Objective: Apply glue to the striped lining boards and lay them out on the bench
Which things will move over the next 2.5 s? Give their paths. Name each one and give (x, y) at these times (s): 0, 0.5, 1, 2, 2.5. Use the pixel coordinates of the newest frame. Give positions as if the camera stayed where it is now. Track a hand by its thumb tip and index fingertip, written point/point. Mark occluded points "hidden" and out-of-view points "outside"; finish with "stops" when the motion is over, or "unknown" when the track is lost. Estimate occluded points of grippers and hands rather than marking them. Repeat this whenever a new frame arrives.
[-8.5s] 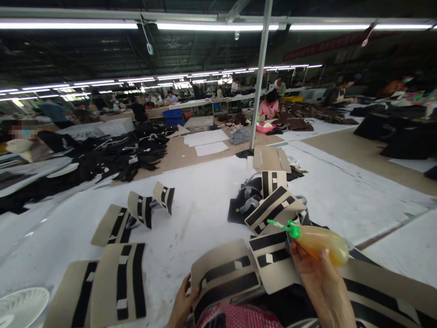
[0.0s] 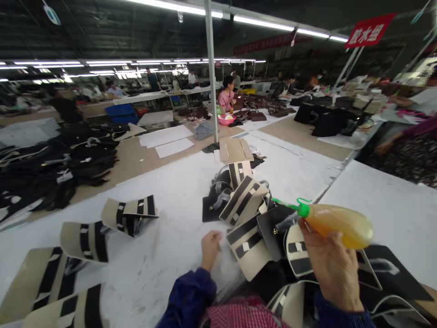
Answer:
glue bottle with green nozzle: (337, 224) (366, 247) (354, 249) (308, 239) (289, 236)
beige board with black stripes: (249, 247) (258, 251) (211, 261) (209, 271) (215, 291)
left hand: (220, 231)/(220, 235) (249, 229)/(245, 227) (210, 279)/(206, 288) (187, 244)/(188, 249) (190, 272)/(193, 275)
right hand: (332, 224)/(330, 212) (362, 248)/(354, 235) (349, 245)/(341, 232) (308, 240)/(298, 229) (290, 238)/(281, 228)

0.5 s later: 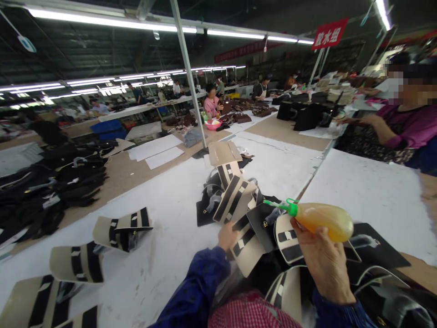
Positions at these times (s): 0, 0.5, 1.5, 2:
glue bottle with green nozzle: (323, 220) (314, 224) (280, 223) (266, 223)
beige board with black stripes: (247, 244) (202, 260) (205, 272) (209, 288)
left hand: (240, 226)/(237, 225) (205, 278)/(202, 289) (182, 250)/(184, 255) (185, 276)/(190, 279)
right hand: (318, 221)/(316, 212) (308, 221)/(306, 212) (279, 223)/(273, 216) (265, 224)/(260, 217)

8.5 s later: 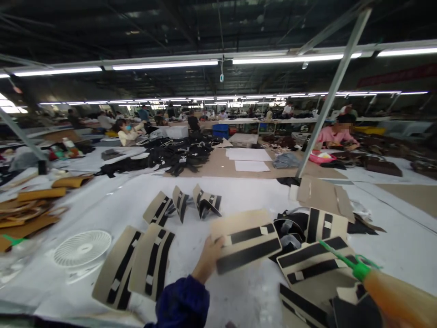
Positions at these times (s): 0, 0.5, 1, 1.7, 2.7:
glue bottle with green nozzle: hidden hidden outside outside (392, 327)
beige board with black stripes: (244, 240) (231, 215) (222, 198) stops
beige board with black stripes: (318, 267) (318, 267) (318, 267) (303, 265) hidden

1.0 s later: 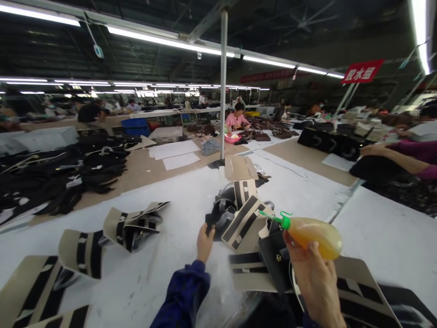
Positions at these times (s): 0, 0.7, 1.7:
glue bottle with green nozzle: (313, 236) (345, 259) (280, 254)
beige board with black stripes: (247, 224) (237, 233) hidden
left hand: (213, 227)/(209, 221) (228, 230)/(227, 235) unknown
right hand: (312, 236)/(307, 231) (353, 262)/(341, 253) (282, 254)/(273, 243)

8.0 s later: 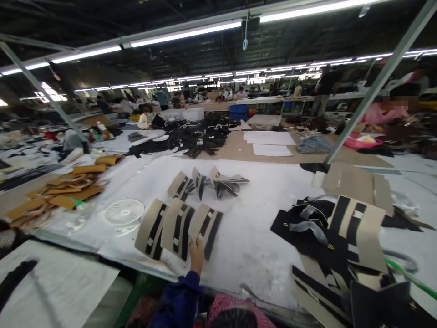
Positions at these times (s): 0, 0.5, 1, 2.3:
beige board with black stripes: (205, 231) (242, 228) stops
beige board with black stripes: (318, 297) (318, 297) (326, 300) (265, 270)
left hand: (202, 232)/(200, 229) (232, 260)/(230, 260) (289, 295)/(316, 288) (247, 250)/(243, 249)

